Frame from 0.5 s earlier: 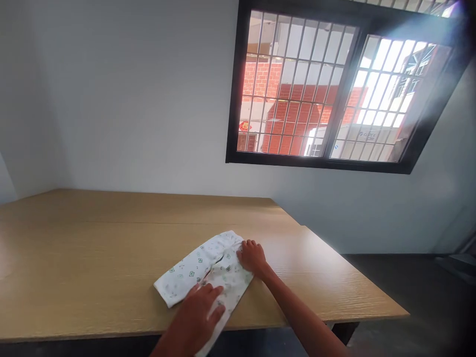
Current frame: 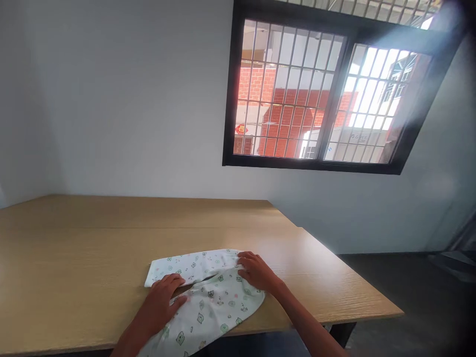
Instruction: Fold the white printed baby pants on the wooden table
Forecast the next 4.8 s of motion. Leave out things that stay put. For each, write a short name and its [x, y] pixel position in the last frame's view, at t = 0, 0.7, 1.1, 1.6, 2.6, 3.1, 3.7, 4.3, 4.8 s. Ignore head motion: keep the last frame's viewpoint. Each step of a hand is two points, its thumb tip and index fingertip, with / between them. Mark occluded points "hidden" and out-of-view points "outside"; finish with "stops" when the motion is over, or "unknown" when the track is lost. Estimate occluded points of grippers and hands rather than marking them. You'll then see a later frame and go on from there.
white printed baby pants: [205, 293] [208, 268] [211, 269] [209, 294] [210, 290] [208, 296] [224, 306] [222, 281] [209, 294]
left hand: [184, 293]/[186, 283] [182, 244]/[177, 254] [193, 281]/[196, 265] [189, 322]/[188, 299] [189, 312]/[192, 283] [200, 336]/[194, 308] [212, 285]/[215, 286] [227, 306]/[235, 284] [200, 285]/[199, 296]
right hand: [242, 272]/[237, 266] [249, 240]/[250, 242] [233, 273]/[231, 260] [237, 303]/[233, 280] [250, 295]/[247, 274] [215, 304]/[218, 302] [234, 282]/[228, 285] [227, 272]/[221, 261] [227, 302]/[229, 296]

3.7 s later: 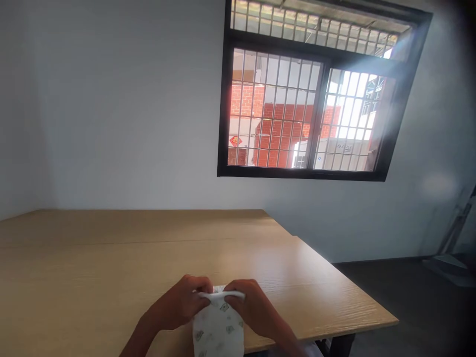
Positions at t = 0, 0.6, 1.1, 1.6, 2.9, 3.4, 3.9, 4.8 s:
white printed baby pants: [219, 322] [217, 296] [204, 310] [199, 307] [206, 329] [206, 293] [202, 303] [206, 300]
left hand: [206, 299]/[209, 301] [222, 322]/[230, 298] [194, 301]/[193, 314] [192, 318]/[191, 295] [196, 310]/[196, 315] [196, 282]/[200, 270] [205, 314]/[204, 281] [170, 301]/[176, 298]
right hand: [228, 296]/[223, 299] [222, 285]/[215, 274] [222, 318]/[225, 312] [203, 315]/[205, 286] [216, 310]/[215, 305] [217, 281]/[211, 274] [201, 321]/[201, 285] [235, 317]/[234, 291]

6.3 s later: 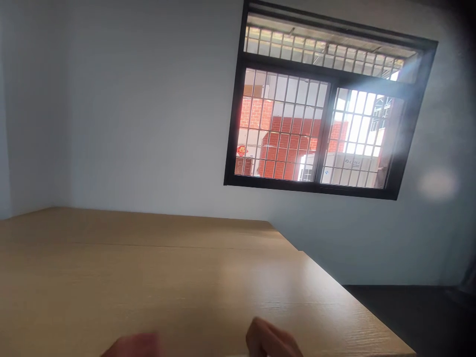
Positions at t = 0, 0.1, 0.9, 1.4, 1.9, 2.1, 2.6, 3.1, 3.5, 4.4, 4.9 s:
white printed baby pants: hidden [208, 335] [218, 294] [223, 291] [224, 323] [214, 306] [227, 306] [208, 321] [206, 326] [211, 300] [216, 296]

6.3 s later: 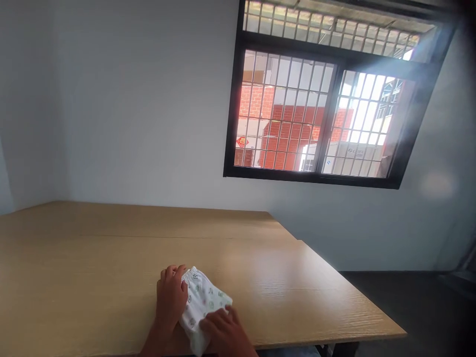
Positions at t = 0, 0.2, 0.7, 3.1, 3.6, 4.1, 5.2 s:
white printed baby pants: [202, 305] [194, 308] [198, 325] [195, 326] [200, 321] [207, 313] [213, 284]
left hand: [181, 283]/[187, 272] [185, 323]/[194, 308] [182, 349]/[190, 334] [183, 339]/[183, 325] unknown
right hand: [200, 350]/[198, 330] [197, 355]/[190, 341] [214, 347]/[211, 341] [213, 314]/[208, 316] unknown

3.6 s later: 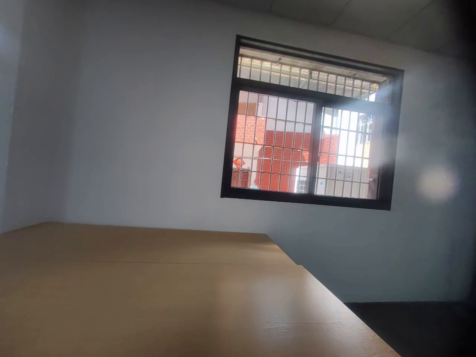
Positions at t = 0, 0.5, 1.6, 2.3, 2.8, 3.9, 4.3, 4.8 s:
white printed baby pants: outside [204, 346] [209, 316] [197, 346] [201, 352] [202, 337] [202, 348] [214, 325]

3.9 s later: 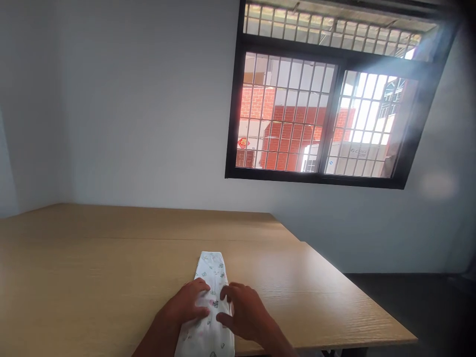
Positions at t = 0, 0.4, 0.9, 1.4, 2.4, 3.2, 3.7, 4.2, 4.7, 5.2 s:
white printed baby pants: [210, 305] [211, 314] [221, 296] [220, 319] [218, 300] [218, 303] [218, 303] [218, 303] [217, 305] [218, 312]
left hand: [206, 308]/[209, 286] [209, 309]/[211, 309] [215, 255]/[218, 249] [211, 321]/[213, 298] [208, 292]/[213, 283] [186, 324]/[185, 300] unknown
right hand: [220, 323]/[219, 304] [225, 313]/[222, 307] [231, 254]/[231, 252] [222, 330]/[218, 300] [226, 291]/[222, 283] [249, 324]/[245, 314] [249, 322]/[246, 314] [249, 322]/[246, 316] [224, 303]/[222, 303] [217, 320]/[217, 319]

